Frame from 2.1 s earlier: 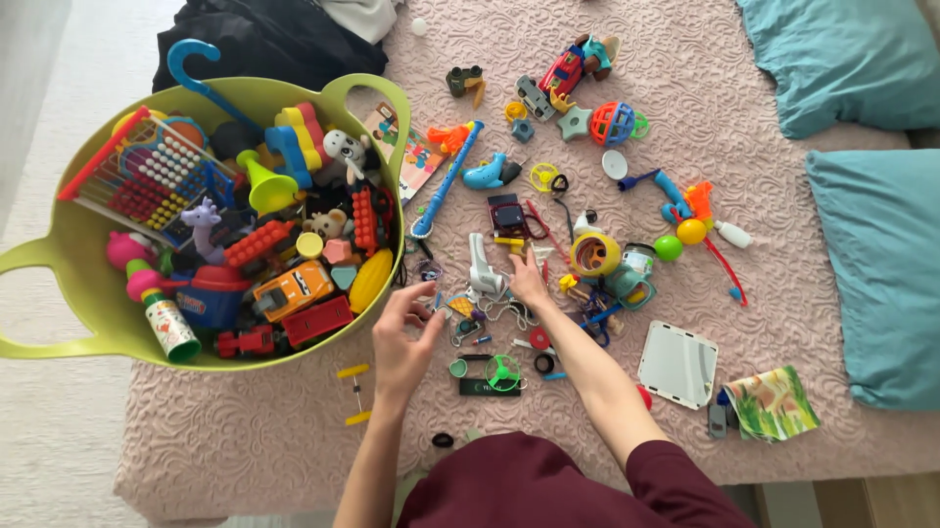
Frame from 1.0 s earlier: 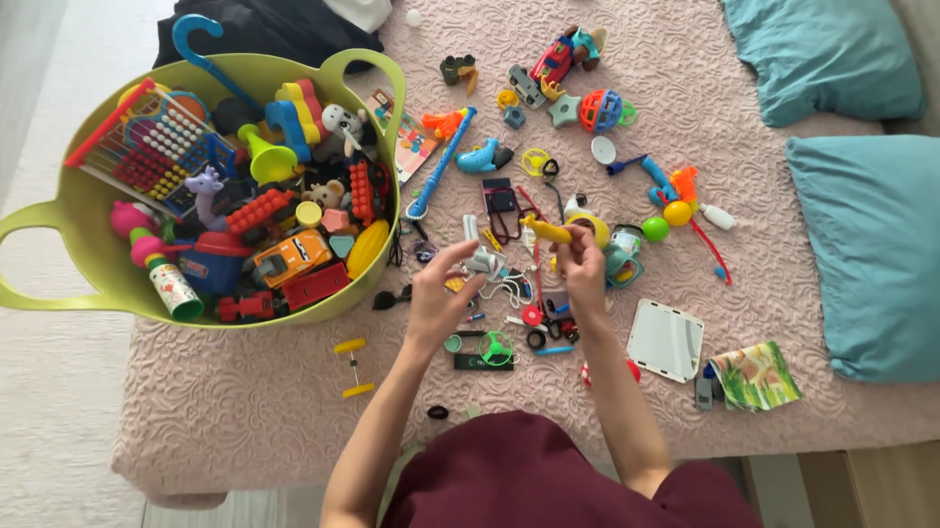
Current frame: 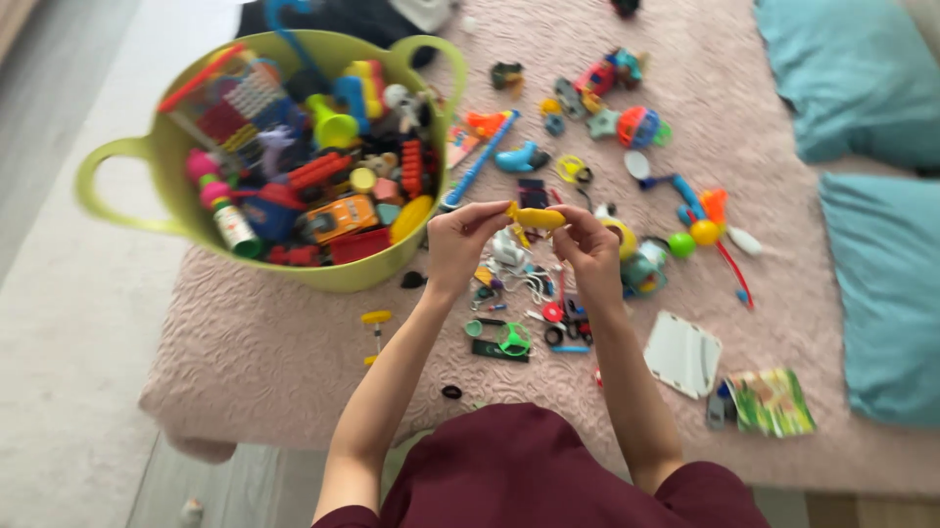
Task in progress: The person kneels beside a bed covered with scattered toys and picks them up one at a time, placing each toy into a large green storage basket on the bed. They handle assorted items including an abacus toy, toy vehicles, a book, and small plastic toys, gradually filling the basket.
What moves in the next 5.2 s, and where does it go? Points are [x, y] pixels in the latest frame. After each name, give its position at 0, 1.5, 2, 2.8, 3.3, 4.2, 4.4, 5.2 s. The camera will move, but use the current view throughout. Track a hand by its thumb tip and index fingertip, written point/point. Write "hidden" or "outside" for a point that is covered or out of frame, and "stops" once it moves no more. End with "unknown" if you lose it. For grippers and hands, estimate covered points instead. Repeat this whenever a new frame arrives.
yellow toy animal: [538, 217] [308, 186] [308, 194] [312, 167] stops
small red ball toy: [554, 311] [554, 311] [554, 311] [554, 311] [554, 311] [554, 311] [554, 311] [524, 294]
left hand: [506, 217]/[509, 200] [272, 189]/[265, 178] [269, 195]/[270, 193] [417, 154]/[410, 114] [530, 199]/[533, 167] [500, 242]/[500, 225] [501, 244]/[502, 228] [473, 272]/[477, 260]
right hand: [555, 230]/[551, 211] [317, 189]/[307, 169] [316, 189]/[309, 177] [449, 139]/[450, 124] [583, 186]/[587, 173] [556, 243]/[552, 233] [547, 249]/[545, 239] [537, 293]/[529, 280]

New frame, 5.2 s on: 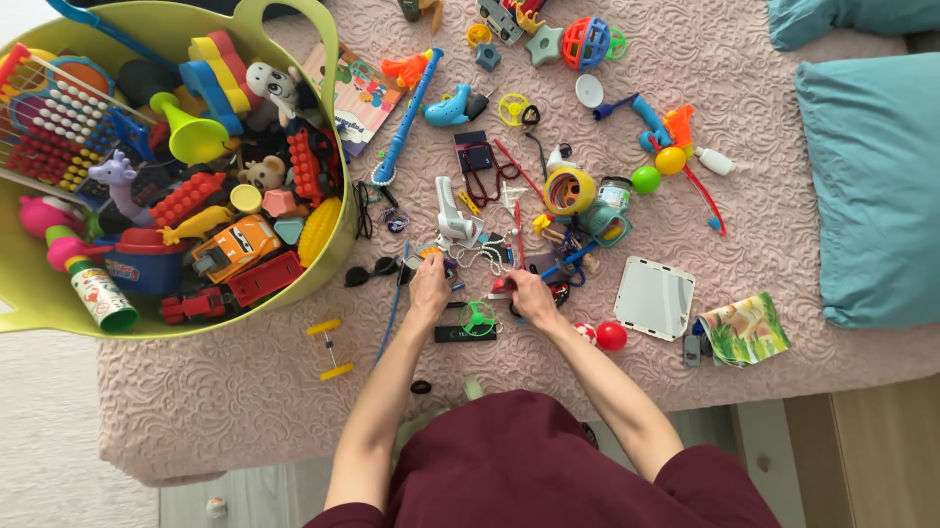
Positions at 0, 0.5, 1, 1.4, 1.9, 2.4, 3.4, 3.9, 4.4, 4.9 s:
small red toy car: [558, 293] [558, 293] [558, 293] [558, 293] [561, 278] [556, 277] [503, 213] [494, 217] [322, 261] [212, 311]
small red ball toy: [502, 285] [494, 287] [520, 267] [528, 276] [539, 288] [548, 300] [553, 238] [547, 242] [407, 258] [313, 293]
left hand: [441, 277]/[443, 262] [447, 280]/[448, 260] [454, 280]/[456, 258] [454, 284]/[456, 262] [451, 283]/[453, 261] [467, 286]/[467, 259] [496, 217]/[498, 180] [485, 221]/[486, 185] [336, 257]/[326, 223] [240, 307]/[219, 276]
right hand: [516, 288]/[505, 275] [490, 293]/[492, 282] [521, 265]/[522, 259] [556, 272]/[568, 278] [546, 279]/[571, 270] [546, 276]/[558, 263] [533, 213]/[527, 194] [523, 219]/[517, 200] [366, 246]/[354, 232] [259, 290]/[242, 274]

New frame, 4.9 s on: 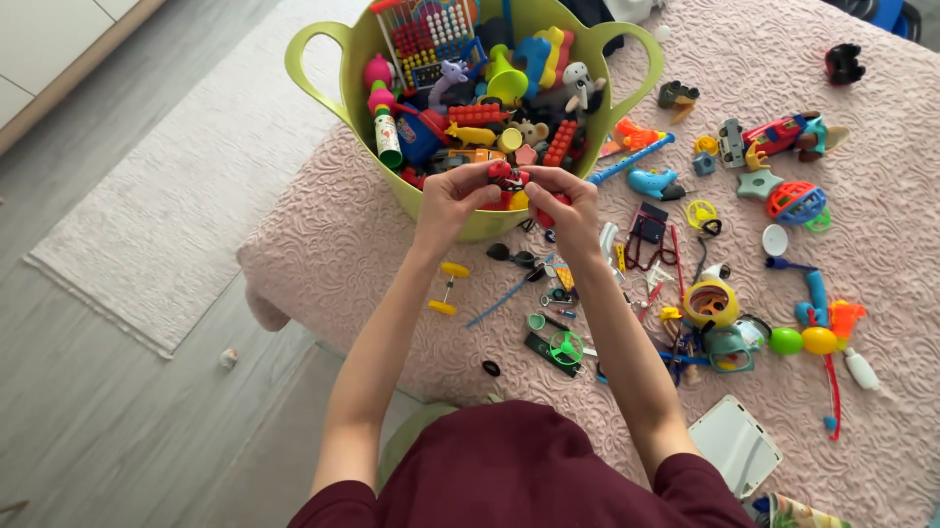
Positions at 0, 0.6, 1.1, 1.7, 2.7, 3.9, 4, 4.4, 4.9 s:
small red toy car: [507, 176] [504, 132] [519, 103] stops
small red ball toy: [548, 214] [554, 150] hidden hidden [563, 150] [532, 131] [541, 122] [530, 141] hidden
left hand: [497, 191]/[500, 163] [495, 144]/[494, 121] [508, 110]/[510, 91] [516, 109]/[524, 99] [550, 154]/[548, 137] [516, 135]/[517, 122] [509, 124]/[508, 112] stops
right hand: [529, 186]/[521, 170] [523, 144]/[521, 125] [533, 110]/[537, 94] [560, 97]/[555, 88] [611, 119]/[566, 106] [542, 137]/[544, 107] [549, 126]/[546, 96] [539, 141]/[525, 119] [536, 146]/[513, 126]

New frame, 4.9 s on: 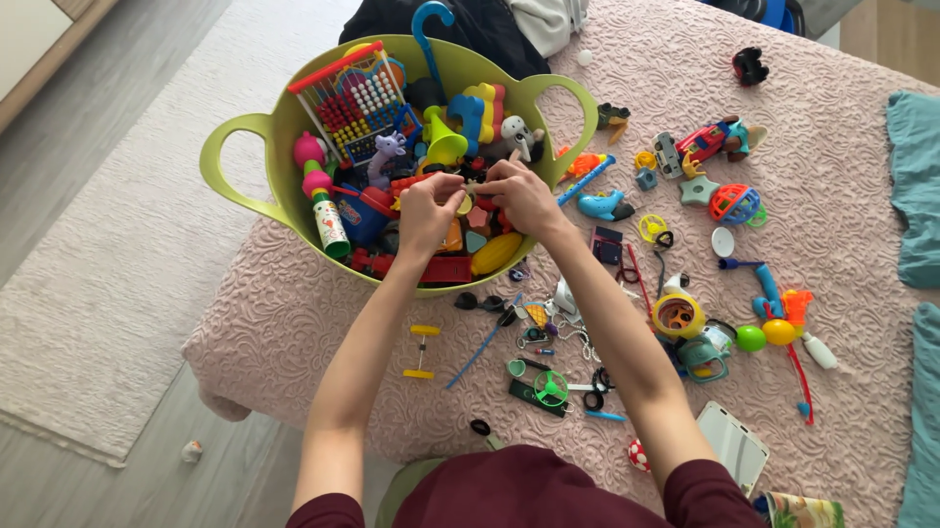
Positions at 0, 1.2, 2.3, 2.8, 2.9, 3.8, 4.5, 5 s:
blue dolphin toy: [601, 205] [601, 205] [601, 205] [601, 205] [601, 205] [611, 220] [681, 274] [687, 284]
left hand: [464, 189]/[462, 179] [627, 274]/[630, 254] [621, 247]/[619, 227] [613, 253]/[612, 234] [611, 256]/[609, 237] [614, 271]/[613, 253] [633, 264]/[637, 245] [638, 273]/[641, 253]
right hand: [497, 203]/[472, 188] [669, 280]/[679, 258] [620, 235]/[631, 215] [587, 220]/[594, 189] [581, 226]/[593, 191] [602, 230]/[610, 219] [682, 285]/[660, 274] [686, 300]/[660, 292]

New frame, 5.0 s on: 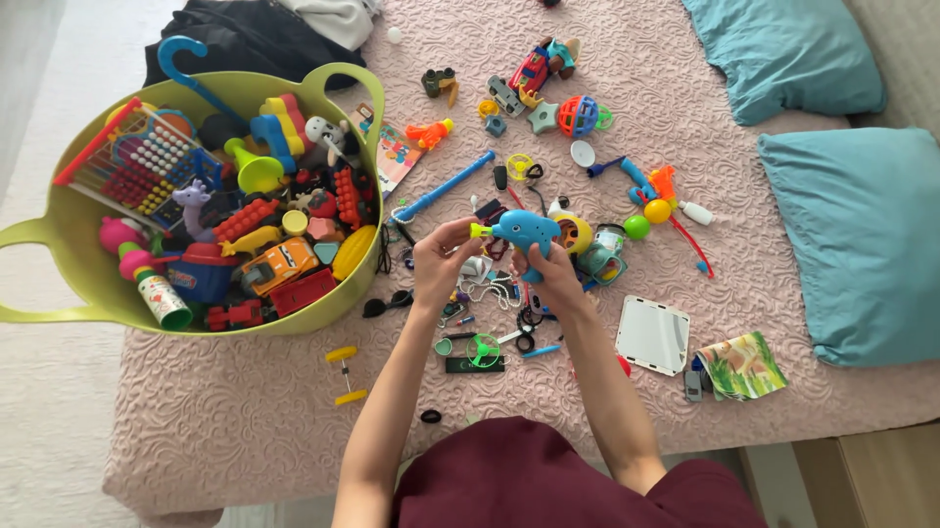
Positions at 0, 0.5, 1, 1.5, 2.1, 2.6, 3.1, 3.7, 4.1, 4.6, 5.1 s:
blue dolphin toy: [526, 230] [514, 238] [516, 235] [525, 224] [488, 212] [357, 224] [229, 240] [94, 158] [101, 150] [125, 156] [148, 162]
left hand: [479, 239]/[476, 218] [495, 248]/[491, 226] [523, 269]/[515, 246] [478, 255]/[473, 232] [449, 250]/[443, 228] [331, 272]/[315, 252] [216, 294]/[186, 274] [96, 209]/[74, 196] [103, 196]/[86, 186] [112, 199]/[106, 190] [142, 211]/[146, 200]
right hand: [535, 244]/[516, 245] [537, 240]/[505, 239] [537, 241]/[508, 240] [539, 238]/[541, 218] [514, 234]/[525, 210] [398, 240]/[402, 214] [285, 250]/[283, 220] [162, 168]/[149, 136] [163, 150]/[139, 124] [158, 147]/[162, 138] [178, 148]/[187, 142]

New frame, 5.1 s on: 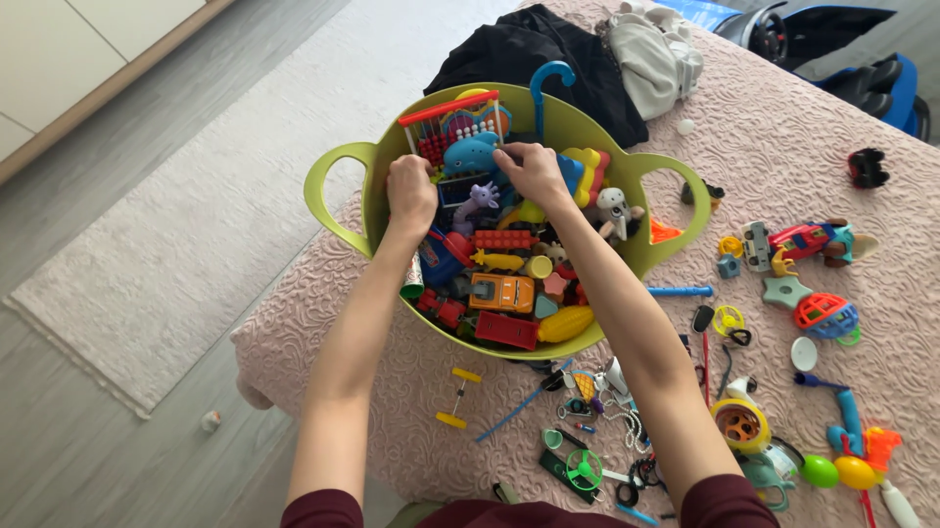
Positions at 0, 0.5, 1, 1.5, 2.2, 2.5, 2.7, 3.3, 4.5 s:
blue dolphin toy: [472, 154] [511, 179] stops
blue stick with yellow tip: hidden hidden [697, 465] [697, 465] [697, 465] [697, 465] [695, 455] [709, 460] outside
left hand: [425, 179]/[432, 171] [508, 175]/[511, 157] [702, 308]/[717, 286] [701, 399]/[714, 375] [661, 397]/[660, 373] [655, 398]/[656, 374] [647, 396]/[647, 373] [649, 403]/[653, 377] [651, 394]/[660, 386]
right hand: [495, 153]/[499, 147] [606, 158]/[623, 134] [773, 311]/[795, 290] [749, 403]/[754, 383] [721, 448]/[723, 438] [678, 439]/[679, 430] [663, 425]/[666, 418] [651, 420]/[654, 415] [788, 474]/[791, 461]

